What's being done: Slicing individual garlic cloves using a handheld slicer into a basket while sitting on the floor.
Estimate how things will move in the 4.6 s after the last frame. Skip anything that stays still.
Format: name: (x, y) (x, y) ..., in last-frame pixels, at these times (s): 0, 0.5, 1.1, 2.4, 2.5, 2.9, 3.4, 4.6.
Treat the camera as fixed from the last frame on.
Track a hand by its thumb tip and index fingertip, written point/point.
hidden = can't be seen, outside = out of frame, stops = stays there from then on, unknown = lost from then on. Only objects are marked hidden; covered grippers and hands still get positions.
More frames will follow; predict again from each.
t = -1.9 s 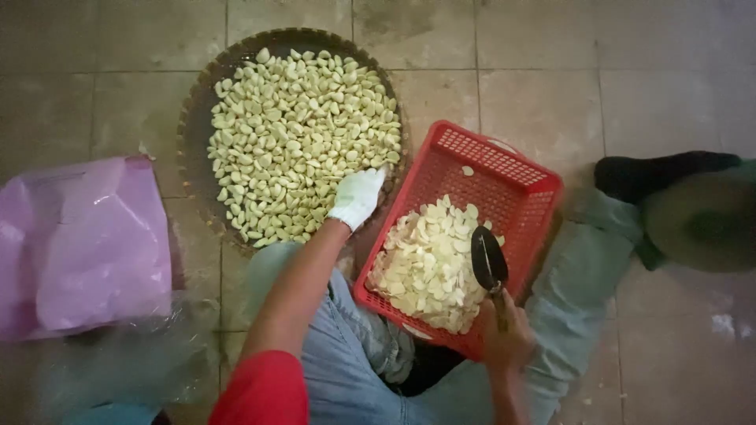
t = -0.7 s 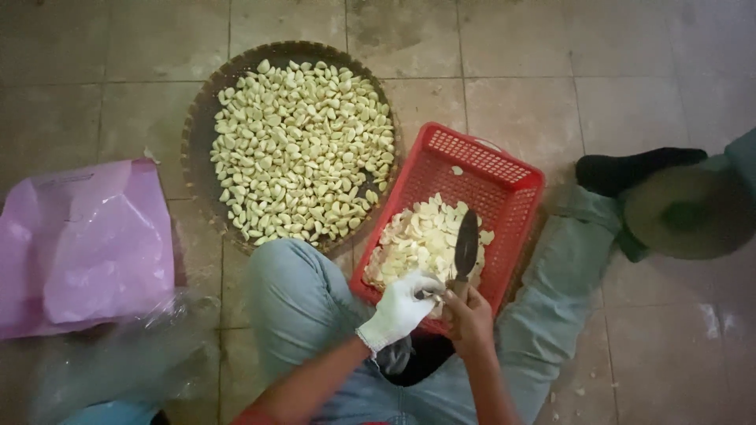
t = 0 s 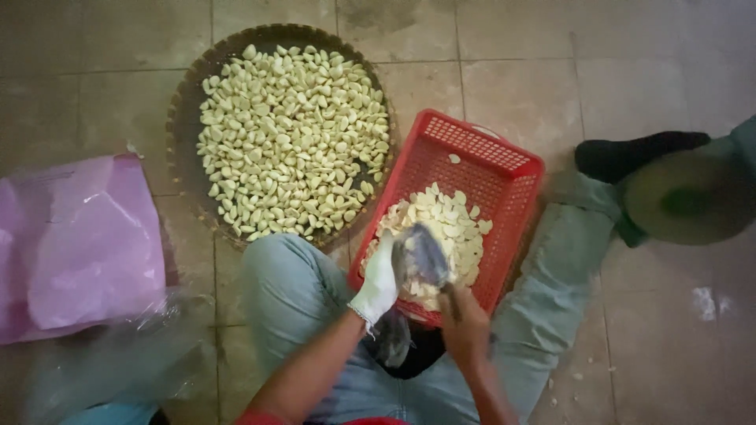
handheld slicer with dark oval blade: (433, 267) (426, 268) (436, 258) (459, 240) (461, 244) (464, 250) (467, 259) (475, 262)
peeled garlic clove: (409, 256) (413, 262) (424, 259) (443, 249) hidden hidden hidden hidden
left hand: (387, 234)/(416, 230) (401, 232)/(427, 239) (403, 238)/(427, 237) (431, 253)/(437, 250) (440, 270)/(436, 253) (450, 298)/(455, 278) (417, 267)/(425, 257) (321, 163)/(319, 157)
right hand: (444, 301)/(449, 292) (425, 298)/(436, 284) (438, 286)/(447, 279) (457, 272)/(468, 270) (457, 275)/(474, 264) (462, 280)/(478, 265) (469, 291)/(483, 276) (471, 294)/(487, 278)

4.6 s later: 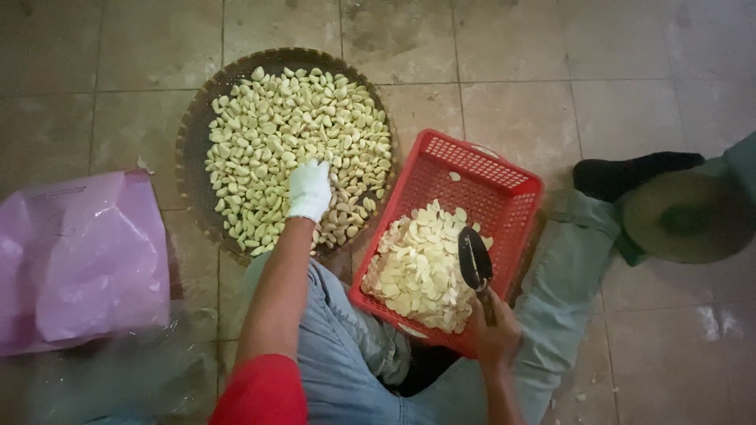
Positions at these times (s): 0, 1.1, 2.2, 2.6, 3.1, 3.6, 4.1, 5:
handheld slicer with dark oval blade: (477, 272) (481, 278) (427, 291) (429, 277) (430, 283) (433, 268) (444, 258) (461, 266)
peeled garlic clove: hidden (383, 223) (412, 260) (423, 274) (424, 280) (425, 263) (434, 263) hidden
left hand: (324, 175)/(322, 170) (380, 233)/(386, 215) (386, 251)/(423, 250) (404, 243)/(426, 246) (399, 233)/(419, 235) (405, 245)/(429, 244) (411, 248)/(434, 250) (463, 285)/(465, 250)
right hand: (474, 303)/(490, 288) (469, 300)/(469, 291) (435, 325)/(448, 300) (432, 306)/(442, 285) (433, 314)/(443, 296) (436, 299)/(446, 280) (447, 286)/(457, 268) (464, 293)/(475, 276)

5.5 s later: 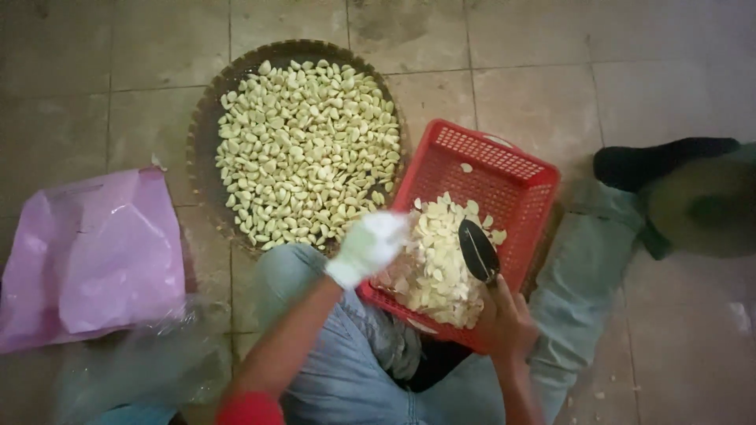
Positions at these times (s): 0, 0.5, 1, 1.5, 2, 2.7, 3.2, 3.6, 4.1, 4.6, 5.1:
handheld slicer with dark oval blade: (483, 262) (492, 268) (504, 274) (476, 254) (459, 260) (453, 255) (448, 271) (449, 271) (437, 287) (451, 267) (447, 265)
peeled garlic clove: hidden hidden hidden (451, 280) (446, 271) (439, 259) (439, 266) (440, 271) (434, 286) (446, 265) (443, 264)
left hand: (409, 235)/(414, 216) (375, 164)/(371, 165) (384, 185)/(383, 168) (450, 287)/(452, 273) (440, 266)/(447, 264) (416, 249)/(440, 247) (418, 234)/(442, 237) (408, 232)/(442, 232) (416, 234)/(442, 235) (434, 251)/(447, 251) (436, 250)/(444, 250)
right hand: (486, 293)/(500, 277) (494, 302)/(508, 285) (502, 306)/(520, 291) (457, 284)/(484, 261) (435, 294)/(465, 273) (456, 284)/(464, 267) (450, 303)/(459, 284) (454, 309)/(464, 287) (447, 325)/(456, 302) (454, 298)/(463, 282) (449, 296)/(459, 279)

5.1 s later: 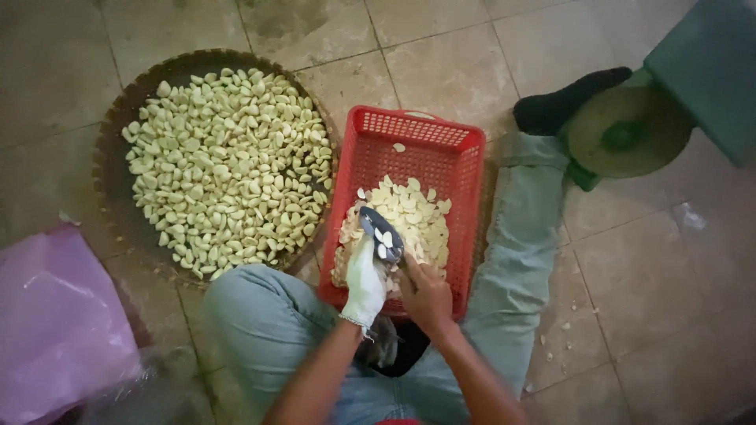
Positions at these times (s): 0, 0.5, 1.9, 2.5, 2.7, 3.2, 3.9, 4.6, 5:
handheld slicer with dark oval blade: (389, 244) (399, 237) (388, 251) (400, 235) (397, 247) (400, 244) (414, 233) (425, 234) (434, 234)
left hand: (371, 233)/(380, 231) (386, 241)/(388, 236) (356, 225)/(374, 208) (372, 218)/(380, 232) (375, 200)/(381, 221) (377, 233)/(378, 231) (408, 245)/(407, 219) (376, 271)/(379, 255) (289, 156)/(289, 144)
right hand: (398, 273)/(403, 254) (407, 265)/(411, 247) (399, 280)/(401, 258) (409, 264)/(411, 247) (406, 278)/(409, 260) (412, 271)/(414, 252) (423, 261)/(428, 244) (437, 266)/(441, 247) (440, 267)/(450, 248)

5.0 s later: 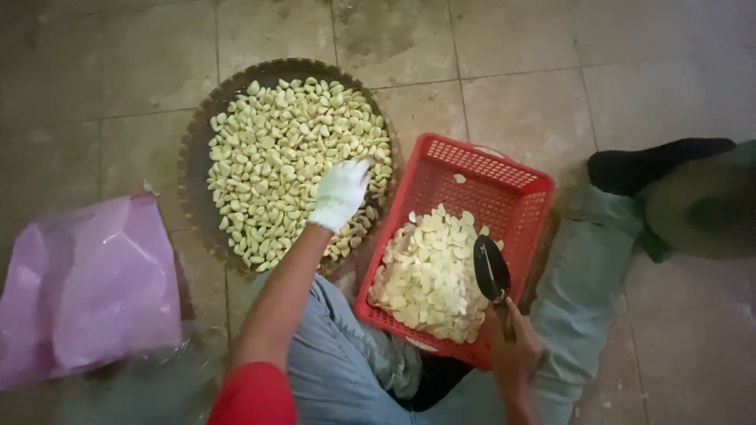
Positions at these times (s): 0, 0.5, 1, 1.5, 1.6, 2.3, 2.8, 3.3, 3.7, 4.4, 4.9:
handheld slicer with dark oval blade: (495, 281) (494, 277) (476, 285) (515, 325) (517, 326) (485, 307) (441, 300) (443, 280) (451, 279) (445, 281) (453, 279)
peeled garlic clove: hidden hidden (449, 313) (487, 371) (490, 375) (469, 347) (431, 298) (436, 284) (442, 282) (442, 279) (448, 282)
left hand: (367, 174)/(370, 162) (374, 164)/(371, 163) (453, 329)/(458, 294) (509, 400)/(511, 365) (510, 402)/(510, 371) (475, 346)/(478, 327) (416, 282)/(409, 273) (418, 275)/(432, 271) (416, 271)/(439, 264) (418, 264)/(441, 262) (426, 262)/(448, 262)
right hand: (494, 317)/(509, 300) (495, 313)/(509, 296) (452, 326)/(467, 302) (493, 371)/(496, 348) (497, 373)/(500, 347) (464, 349)/(488, 324) (443, 330)/(456, 311) (446, 312)/(457, 296) (452, 309)/(461, 295) (449, 312)/(458, 297) (455, 309)/(465, 294)

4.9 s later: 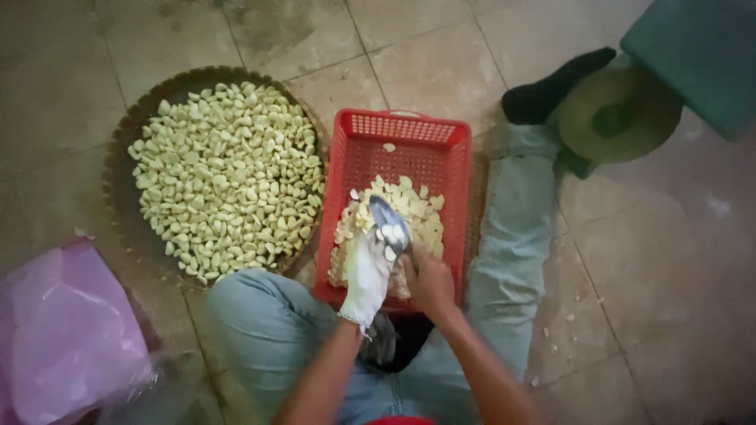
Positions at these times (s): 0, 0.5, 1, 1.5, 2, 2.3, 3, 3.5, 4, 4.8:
handheld slicer with dark oval blade: (396, 234) (388, 257) (398, 241) (408, 229) (403, 233) (418, 236) (419, 233) (417, 237) (415, 254) (396, 256)
peeled garlic clove: (386, 237) (383, 256) (388, 241) hidden hidden hidden hidden hidden hidden hidden
peeled garlic clove: hidden hidden hidden hidden hidden hidden hidden (394, 260) (387, 247) (383, 249)
left hand: (360, 223)/(383, 218) (359, 227)/(383, 222) (351, 216)/(385, 216) (410, 251)/(404, 222) (385, 263)/(391, 232) (329, 200)/(318, 200) (290, 153)/(283, 144) (393, 269)/(398, 252) (379, 247)/(387, 235) (367, 245)/(379, 233)
right hand: (403, 261)/(410, 246) (393, 285)/(402, 267) (404, 269)/(412, 252) (414, 260)/(423, 249) (417, 265)/(424, 245) (431, 267)/(438, 247) (426, 262)/(433, 244) (427, 269)/(434, 248) (419, 289)/(428, 273) (406, 285)/(414, 264)

